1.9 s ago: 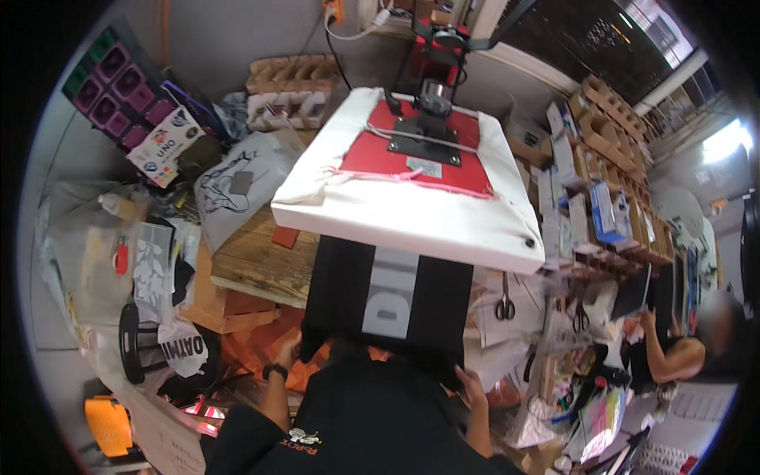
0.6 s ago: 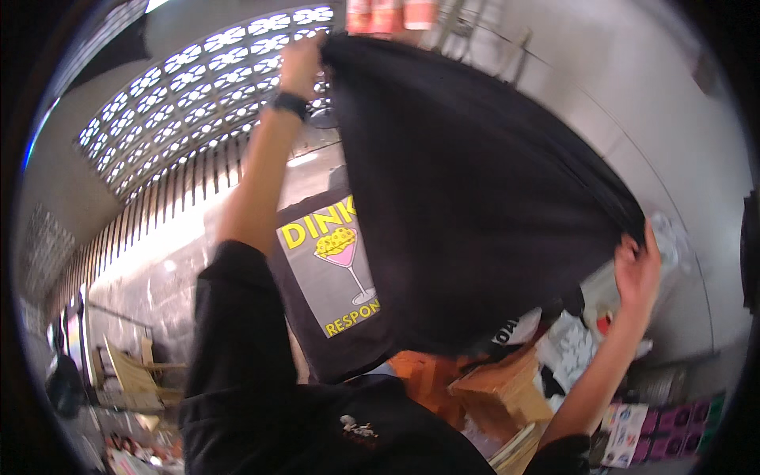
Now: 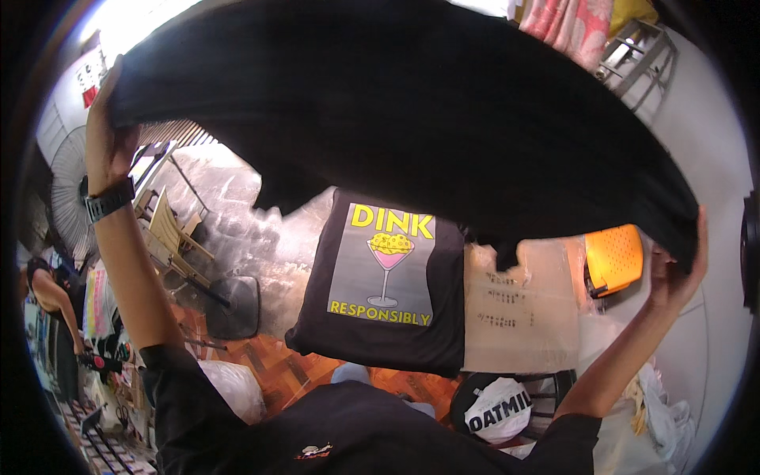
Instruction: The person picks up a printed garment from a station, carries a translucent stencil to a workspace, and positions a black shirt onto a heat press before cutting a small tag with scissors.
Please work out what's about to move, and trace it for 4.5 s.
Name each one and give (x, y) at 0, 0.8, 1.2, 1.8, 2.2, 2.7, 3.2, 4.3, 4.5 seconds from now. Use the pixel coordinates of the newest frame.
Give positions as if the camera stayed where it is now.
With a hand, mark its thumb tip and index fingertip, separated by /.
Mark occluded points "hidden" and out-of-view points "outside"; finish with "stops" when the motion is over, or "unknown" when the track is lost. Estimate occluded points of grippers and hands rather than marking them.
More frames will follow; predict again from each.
black T-shirt with white DINK print: (404, 113) (419, 147) (395, 252) (391, 280) (411, 279) stops
translucent floral transfer sheet: outside outside outside outside outside outside outside (480, 433) (501, 420)
left hand: (130, 65)/(148, 55) (258, 108)/(272, 111) (277, 289)/(281, 298) (284, 342)/(286, 343) (285, 366)/(284, 369) (370, 380)/(366, 377) (512, 468)/(514, 464) (483, 413)/(486, 408) (510, 413)/(511, 406)
right hand: (690, 219)/(685, 196) (585, 161)/(576, 158) (501, 332)/(495, 334) (473, 374)/(472, 378) (455, 416)/(451, 421) outside outside outside outside

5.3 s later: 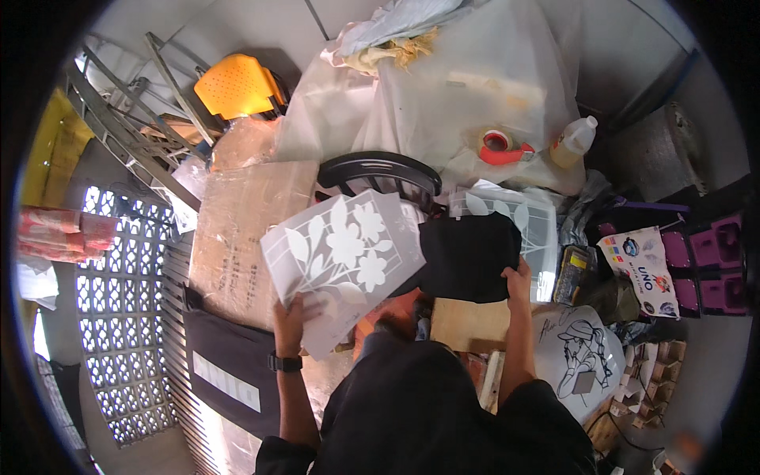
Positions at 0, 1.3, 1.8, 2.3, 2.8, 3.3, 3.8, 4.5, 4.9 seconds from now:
translucent floral transfer sheet: (342, 261) (243, 374) outside outside (281, 424) (279, 424) (277, 424) (268, 420) outside
plain black T-shirt: (468, 256) (391, 261) (231, 374) (273, 415) (256, 433) (254, 435) (246, 439) (250, 439) (267, 415)
left hand: (301, 293)/(304, 283) (238, 414)/(235, 403) outside outside (276, 391)/(263, 396) (282, 388)/(268, 396) (286, 394)/(269, 395) (271, 396)/(265, 390) outside
right hand: (505, 272)/(509, 253) (416, 267)/(402, 239) (216, 426)/(199, 402) (272, 394)/(267, 388) (279, 385)/(280, 386) (283, 386)/(284, 390) (277, 391)/(280, 394) (275, 382)/(281, 388) (274, 394)/(274, 394)

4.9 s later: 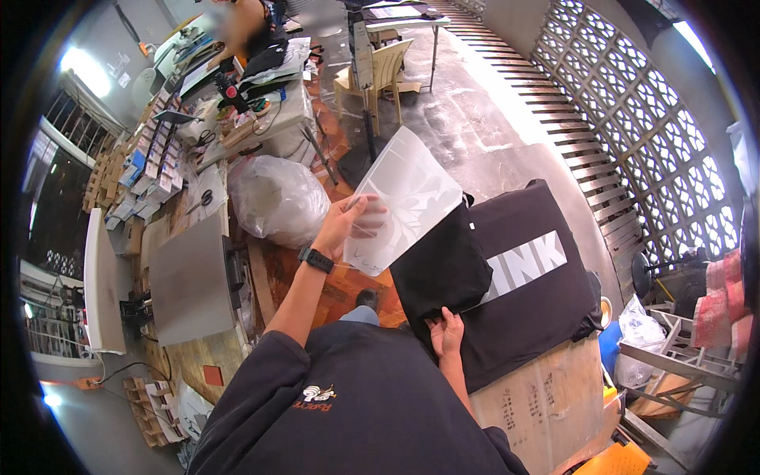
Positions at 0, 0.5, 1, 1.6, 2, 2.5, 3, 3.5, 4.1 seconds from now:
translucent floral transfer sheet: (398, 202) (399, 180) (307, 247) (309, 299) (302, 303) (296, 299) (295, 255) (321, 247) (295, 221)
plain black T-shirt: (442, 267) (435, 253) (433, 246) (384, 229) (376, 239) (357, 243) (343, 263) (358, 236) (325, 200)
left hand: (368, 200)/(379, 199) (397, 182)/(403, 167) (299, 259)/(302, 256) (295, 298)/(296, 292) (289, 301)/(289, 294) (284, 303)/(284, 296) (286, 269)/(288, 258) (340, 255)/(344, 247) (313, 218)/(317, 209)
right hand: (445, 309)/(446, 303) (450, 306)/(448, 299) (458, 270)/(462, 255) (429, 238)/(439, 208) (405, 245)/(416, 215) (387, 246)/(396, 217) (348, 270)/(342, 262) (344, 247)/(349, 239) (316, 209)/(312, 211)

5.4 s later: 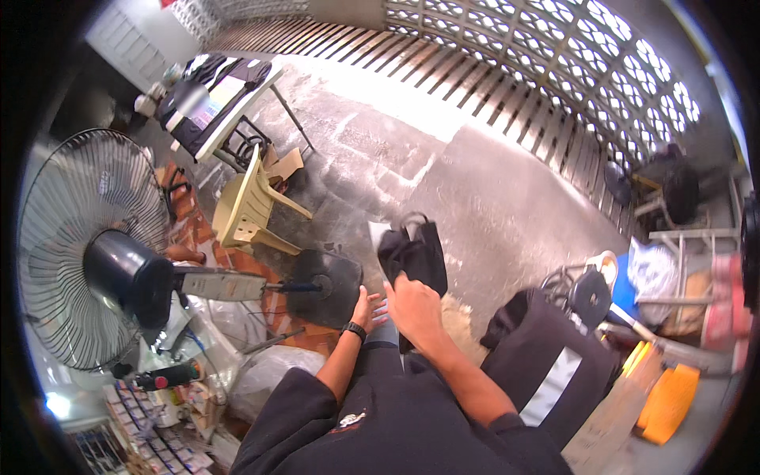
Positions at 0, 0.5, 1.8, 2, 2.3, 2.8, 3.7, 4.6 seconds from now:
translucent floral transfer sheet: (380, 240) (456, 153) (260, 125) (226, 166) (234, 199) (258, 210) (251, 209) hidden
plain black T-shirt: (414, 261) (486, 128) (258, 119) (219, 154) (227, 193) (257, 218) hidden hidden
left hand: (363, 285)/(385, 294) (427, 178)/(442, 183) (220, 165)/(226, 178) (182, 197)/(188, 214) (198, 233)/(204, 244) (220, 231)/(219, 238) (418, 179)/(424, 181) (431, 317)/(436, 314)
right hand: (389, 281)/(403, 287) (452, 102)/(454, 108) (266, 82)/(269, 89) (234, 117)/(237, 125) (241, 156)/(245, 161) (267, 177)/(271, 178) (335, 125)/(339, 123) (346, 284)/(348, 280)

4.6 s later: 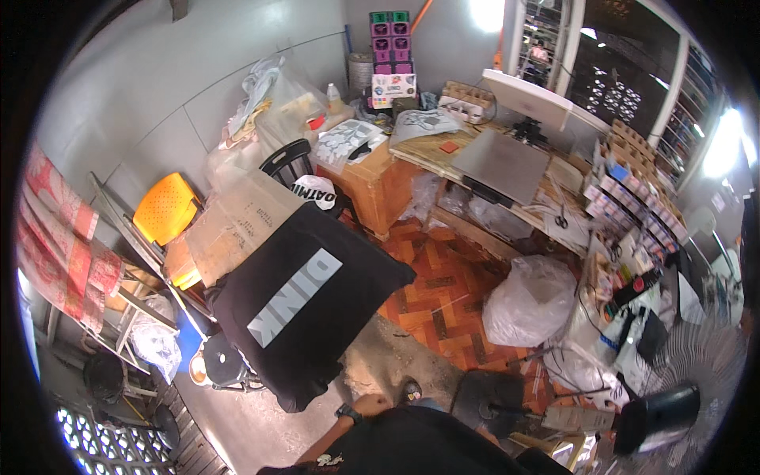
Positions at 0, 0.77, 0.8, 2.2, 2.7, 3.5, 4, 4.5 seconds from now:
translucent floral transfer sheet: (343, 140) (343, 140) (343, 140) (286, 144) (283, 145) (402, 103) (418, 134) (418, 134)
plain black T-shirt: hidden hidden hidden (342, 149) (358, 130) (413, 160) (451, 143) (468, 145)
left hand: (391, 404)/(384, 403) (422, 216)/(422, 219) (419, 213)/(419, 216) (266, 153)/(264, 155) (270, 155)/(268, 158) (403, 130)/(410, 123) (409, 140)/(420, 149) (465, 129)/(475, 124)
right hand: (469, 421)/(466, 424) (503, 294)/(505, 300) (502, 282)/(504, 289) (354, 139)/(362, 134) (366, 125)/(369, 126) (413, 162)/(421, 165) (453, 151)/(462, 157) (491, 165)/(499, 164)

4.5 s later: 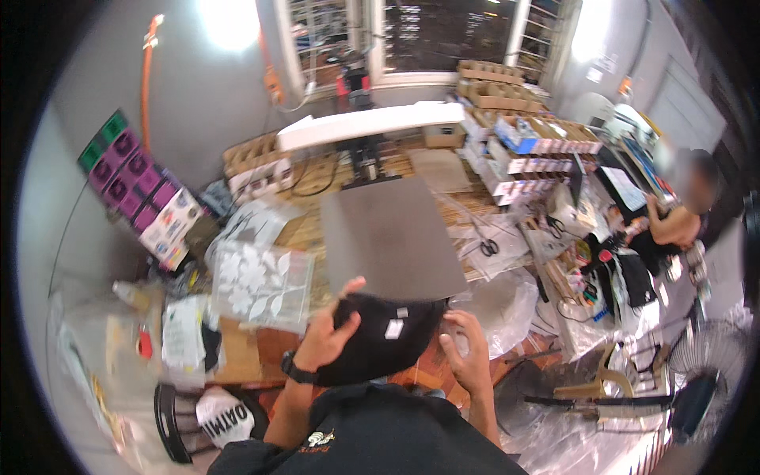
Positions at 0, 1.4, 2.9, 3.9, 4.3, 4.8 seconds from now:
plain black T-shirt: (382, 336) (395, 249) (420, 249) (419, 227) (486, 301) (523, 316)
brown protective sheet: (439, 170) (439, 170) (435, 174) (466, 140) hidden hidden
left hand: (356, 315)/(357, 284) (417, 247)/(421, 220) (374, 255)/(373, 252) (409, 146)/(411, 120) (237, 37)/(266, 61) (272, 212)/(225, 207)
right hand: (437, 338)/(441, 320) (423, 256)/(426, 235) (465, 187)/(465, 189) (461, 238)/(460, 215) (623, 198)/(627, 158) (632, 161)/(627, 147)

